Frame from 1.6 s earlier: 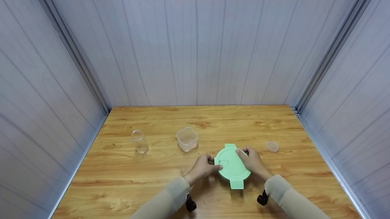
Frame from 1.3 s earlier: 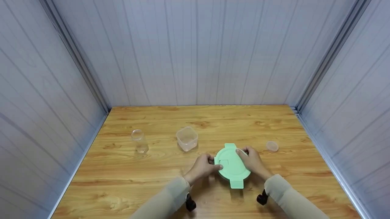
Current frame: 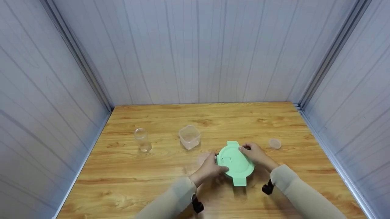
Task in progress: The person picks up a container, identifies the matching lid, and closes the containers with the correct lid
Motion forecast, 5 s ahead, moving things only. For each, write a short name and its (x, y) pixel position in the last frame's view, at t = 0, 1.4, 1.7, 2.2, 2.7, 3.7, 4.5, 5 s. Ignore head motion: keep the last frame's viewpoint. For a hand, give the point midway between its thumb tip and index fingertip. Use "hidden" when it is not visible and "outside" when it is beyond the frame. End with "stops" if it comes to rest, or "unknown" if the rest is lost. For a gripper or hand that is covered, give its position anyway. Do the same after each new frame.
left hand: (223, 161) (222, 152) (222, 152) (219, 154) (221, 156) (221, 154) (222, 148) (222, 149)
right hand: (238, 148) (247, 153) (246, 154) (244, 144) (236, 141) (240, 146) (247, 151) (247, 151)

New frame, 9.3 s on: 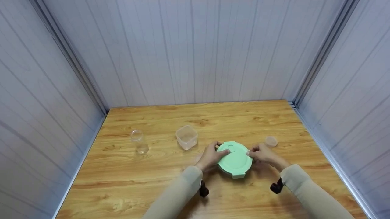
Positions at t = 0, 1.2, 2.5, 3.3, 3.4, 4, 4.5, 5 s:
left hand: (225, 147) (222, 145) (217, 155) stops
right hand: (247, 154) (243, 149) (232, 146) stops

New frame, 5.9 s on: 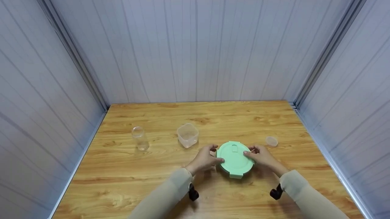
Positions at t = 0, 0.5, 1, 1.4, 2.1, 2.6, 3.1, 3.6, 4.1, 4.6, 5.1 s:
round food container with mint green clip lid: (235, 159) (235, 159) (235, 159) (236, 157) (234, 143) (233, 137) (231, 134) stops
left hand: (219, 152) (221, 153) (221, 154) (221, 152) (219, 138) (218, 133) (217, 131) (216, 130) stops
right hand: (243, 151) (244, 153) (244, 154) (244, 152) (243, 137) (243, 131) (241, 127) stops

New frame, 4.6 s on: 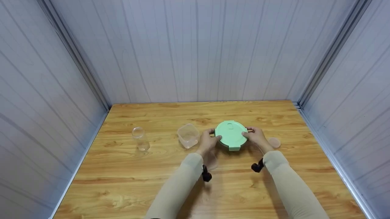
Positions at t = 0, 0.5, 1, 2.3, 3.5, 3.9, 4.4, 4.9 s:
left hand: (216, 131) (215, 132) (215, 134) (208, 140) (190, 138) (185, 135) (181, 134) (182, 133)

